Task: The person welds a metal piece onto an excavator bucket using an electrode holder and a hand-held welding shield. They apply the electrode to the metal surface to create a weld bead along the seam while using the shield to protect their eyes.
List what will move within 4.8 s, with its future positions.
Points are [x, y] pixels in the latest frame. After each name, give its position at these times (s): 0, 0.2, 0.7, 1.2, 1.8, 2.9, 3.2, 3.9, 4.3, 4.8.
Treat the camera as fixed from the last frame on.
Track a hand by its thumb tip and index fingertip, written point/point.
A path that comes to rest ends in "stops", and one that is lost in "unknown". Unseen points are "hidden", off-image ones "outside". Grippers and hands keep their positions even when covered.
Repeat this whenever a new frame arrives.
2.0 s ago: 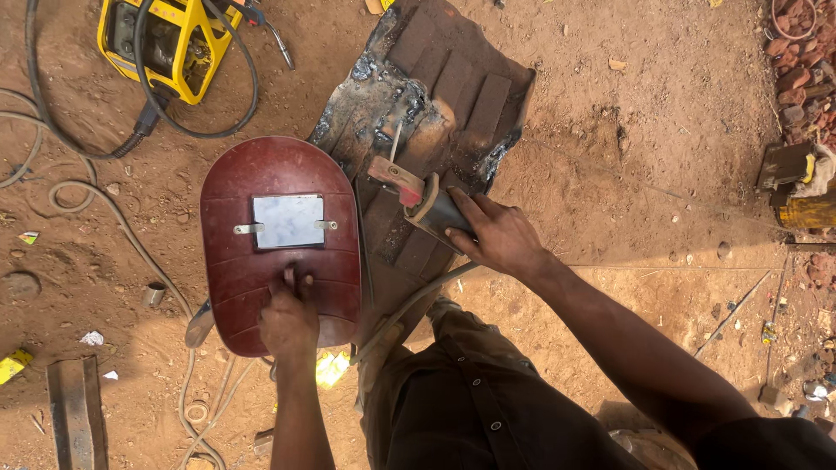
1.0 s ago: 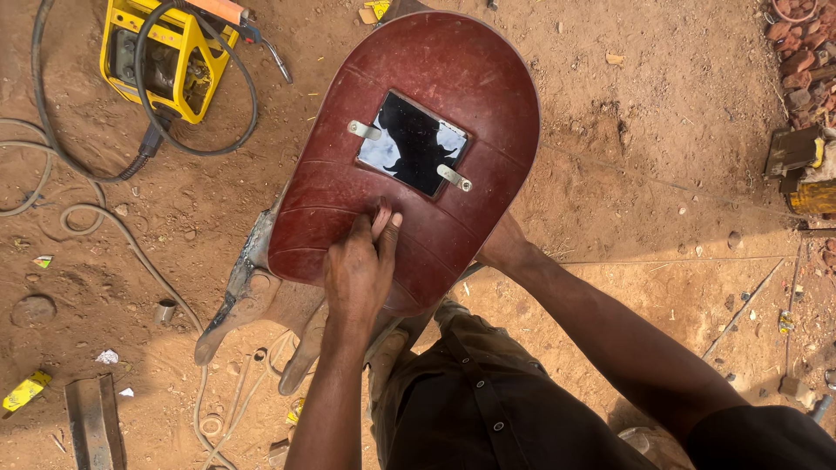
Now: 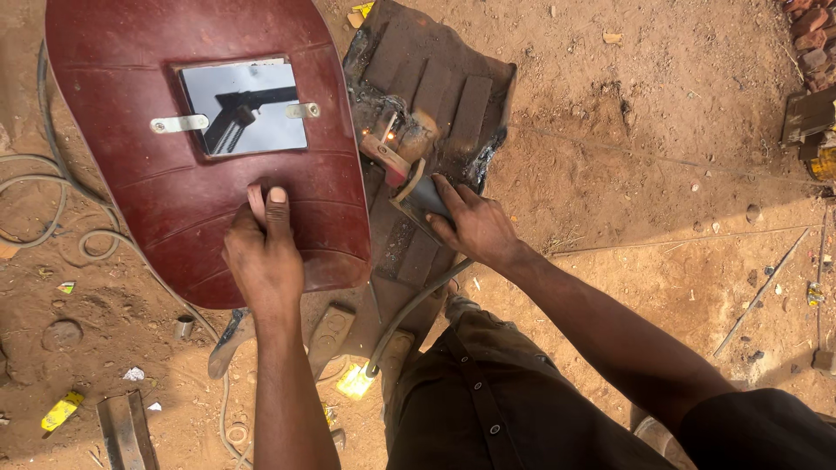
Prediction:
red hand-held welding shield: [219, 131] [244, 134] [377, 139] [264, 124] [251, 135] [206, 141] [228, 151] [254, 150] [342, 149] [360, 152]
electrode holder with electrode and cable: [411, 185] [413, 184] [416, 192] [419, 201] [416, 191] [410, 196] [418, 183] [458, 163] [469, 206] [471, 232]
left hand: [276, 187]/[285, 227] [294, 192]/[296, 226] [378, 202]/[366, 228] [312, 186]/[320, 219] [298, 193]/[307, 227] [265, 200]/[291, 230] [279, 205]/[296, 233] [297, 204]/[310, 244] [347, 209]/[348, 229] [361, 214]/[360, 240]
right hand: [432, 216]/[440, 171] [432, 215]/[442, 169] [445, 220]/[453, 207] [428, 229]/[435, 179] [434, 223]/[446, 178] [432, 231]/[439, 182] [435, 216]/[446, 174] [459, 187]/[462, 169] [456, 188]/[457, 169] [456, 187]/[455, 177]

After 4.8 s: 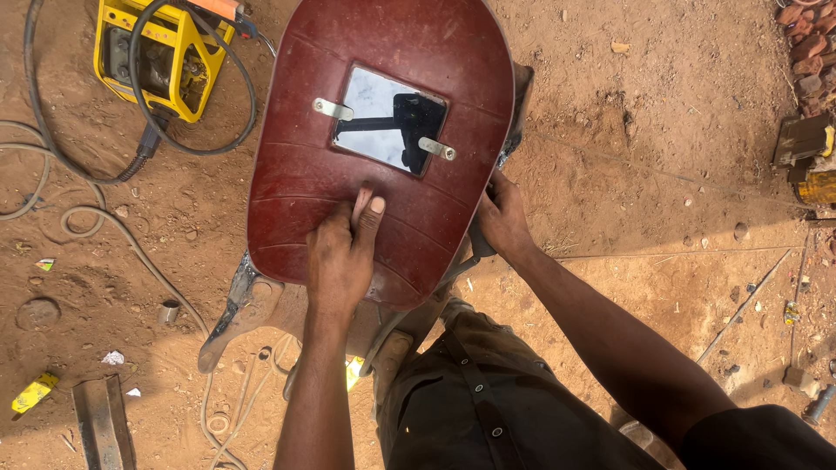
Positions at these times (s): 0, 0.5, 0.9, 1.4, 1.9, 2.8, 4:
red hand-held welding shield: [380, 137] [225, 131] [265, 133] [386, 148] [381, 149] [166, 239] [710, 462]
electrode holder with electrode and cable: [479, 228] [479, 156] [469, 158] [482, 236] [482, 237] [435, 251] [637, 322]
left hand: [378, 200]/[371, 227] [273, 187]/[295, 221] [300, 190]/[312, 223] [381, 205]/[366, 233] [378, 208]/[363, 240] [208, 280]/[244, 306] [674, 453]/[670, 447]
right hand: [468, 181]/[467, 172] [479, 182]/[472, 172] [471, 183]/[469, 170] [467, 184]/[464, 180] [470, 186]/[462, 188] [455, 286]/[452, 253] [630, 366]/[620, 337]

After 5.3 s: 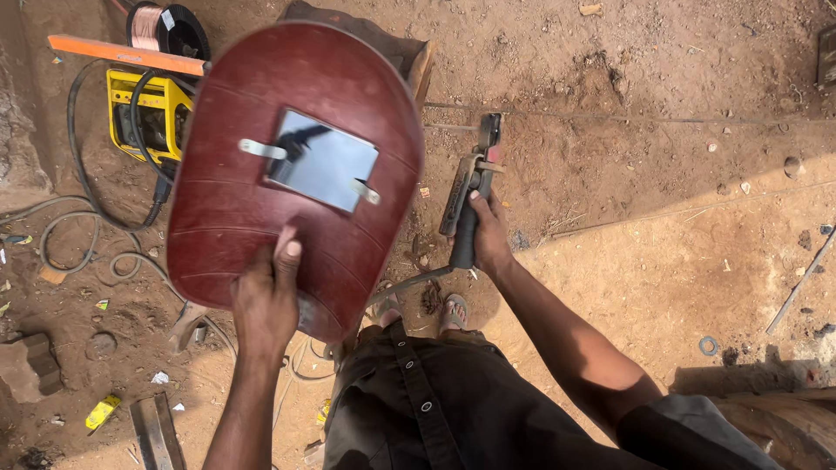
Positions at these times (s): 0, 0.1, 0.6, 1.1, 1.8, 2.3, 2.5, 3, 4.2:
red hand-held welding shield: [295, 176] [229, 149] [307, 123] [376, 147] [370, 151] [283, 121] [297, 125] [372, 149] [254, 150]
electrode holder with electrode and cable: [475, 185] [455, 187] [434, 190] [425, 248] [423, 247] [435, 186] [434, 187] [421, 247] [439, 198]
left hand: [288, 245]/[289, 255] [253, 213]/[273, 243] [308, 168]/[309, 195] [367, 185]/[359, 208] [362, 193]/[358, 219] [289, 172]/[305, 205] [299, 174]/[311, 207] [361, 189]/[353, 214] [264, 200]/[284, 231]
right hand: [473, 193]/[466, 187] [452, 192]/[444, 191] [433, 190]/[428, 194] [439, 192]/[437, 184] [437, 190]/[437, 185] [431, 189]/[428, 193] [430, 189]/[428, 196] [436, 189]/[431, 185] [435, 202]/[430, 203]

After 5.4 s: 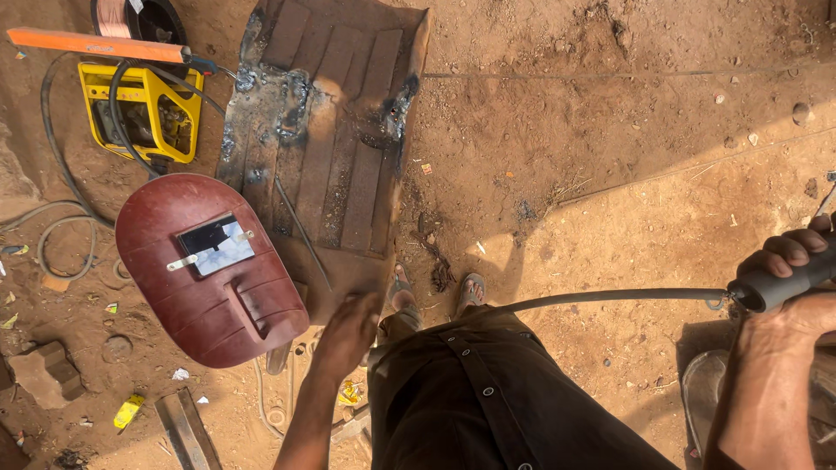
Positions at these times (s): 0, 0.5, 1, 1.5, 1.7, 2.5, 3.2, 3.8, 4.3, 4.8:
electrode holder with electrode and cable: [799, 272] [764, 190] [781, 205] [726, 214] [673, 191] [526, 190] [426, 185] [426, 186] [443, 182] [441, 182]
thin metal rod: [302, 231] [302, 231] [302, 231] [301, 206] [344, 173] [368, 122] [380, 127] hidden hidden hidden
left hand: [374, 314]/[369, 294] [420, 398]/[401, 400] [354, 255]/[354, 255] [309, 248]/[289, 249] [302, 217]/[291, 217] [312, 145]/[311, 124] [327, 154]/[327, 135] [338, 151]/[332, 143] [335, 151]/[341, 131] [344, 143]/[342, 126]
right hand: outside/[820, 243] [819, 208]/[741, 193] [817, 195]/[794, 193] [745, 218]/[712, 202] [661, 223]/[641, 197] [510, 227]/[516, 189] [407, 211]/[418, 189] [406, 208]/[416, 189] [420, 202]/[433, 182] [421, 206]/[432, 182]

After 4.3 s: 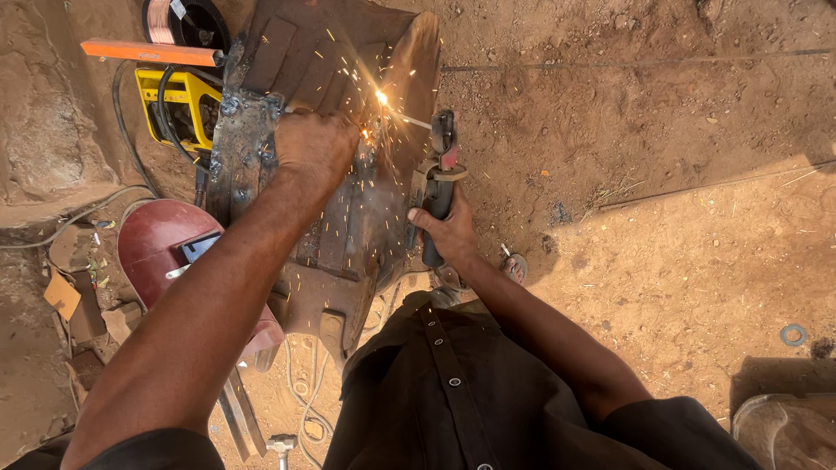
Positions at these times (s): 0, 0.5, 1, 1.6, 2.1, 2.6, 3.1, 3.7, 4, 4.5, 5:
red hand-held welding shield: [189, 270] [189, 270] [172, 278] [197, 285] [179, 221] [301, 222] [301, 218] [172, 205] [140, 213] [230, 205] [287, 211]
electrode holder with electrode and cable: [438, 187] [436, 187] [432, 200] [417, 211] [408, 210] hidden hidden [411, 213] [410, 212] [414, 215] hidden
left hand: [323, 157]/[330, 135] [331, 149]/[330, 131] [205, 284]/[183, 292] [225, 283]/[234, 310] [240, 264]/[246, 269] [317, 264]/[313, 259] [317, 261]/[314, 263] [249, 250]/[259, 252] [224, 252]/[238, 263] [275, 255]/[276, 263] [307, 263]/[307, 257]
right hand: [411, 209]/[429, 186] [412, 213]/[428, 186] [405, 237]/[422, 200] [396, 249]/[417, 216] [388, 245]/[413, 206] [391, 250]/[414, 211] [390, 246]/[412, 210] [389, 244]/[418, 201] [391, 247]/[418, 200] [390, 243]/[414, 206] [401, 249]/[414, 222]

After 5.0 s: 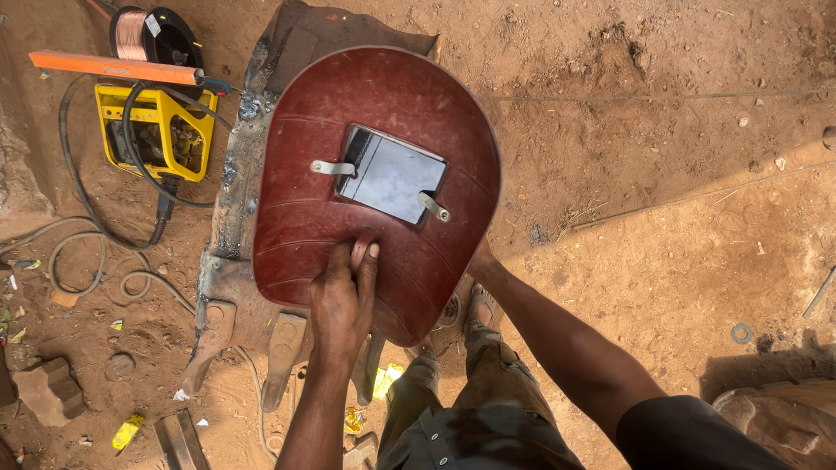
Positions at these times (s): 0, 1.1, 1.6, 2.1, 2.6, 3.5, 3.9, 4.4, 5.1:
red hand-held welding shield: [378, 189] [298, 178] [371, 191] [208, 200] [273, 205] [394, 179] [394, 184] [256, 209] [293, 190]
electrode holder with electrode and cable: hidden [435, 211] [435, 214] [435, 217] [438, 198] hidden hidden [475, 173] [447, 182]
left hand: [370, 253]/[363, 250] [330, 243]/[328, 258] [369, 253]/[360, 249] [287, 252]/[294, 268] [343, 253]/[348, 281] [409, 235]/[401, 251] [409, 240]/[401, 250] [335, 249]/[340, 276] [360, 249]/[356, 262]
right hand: [429, 250]/[438, 225] [416, 247]/[437, 197] [424, 233]/[429, 224] [426, 254]/[443, 206] [444, 234]/[451, 187] [445, 222]/[451, 205] [446, 222]/[451, 203] [461, 214]/[466, 173] [436, 215]/[437, 183]

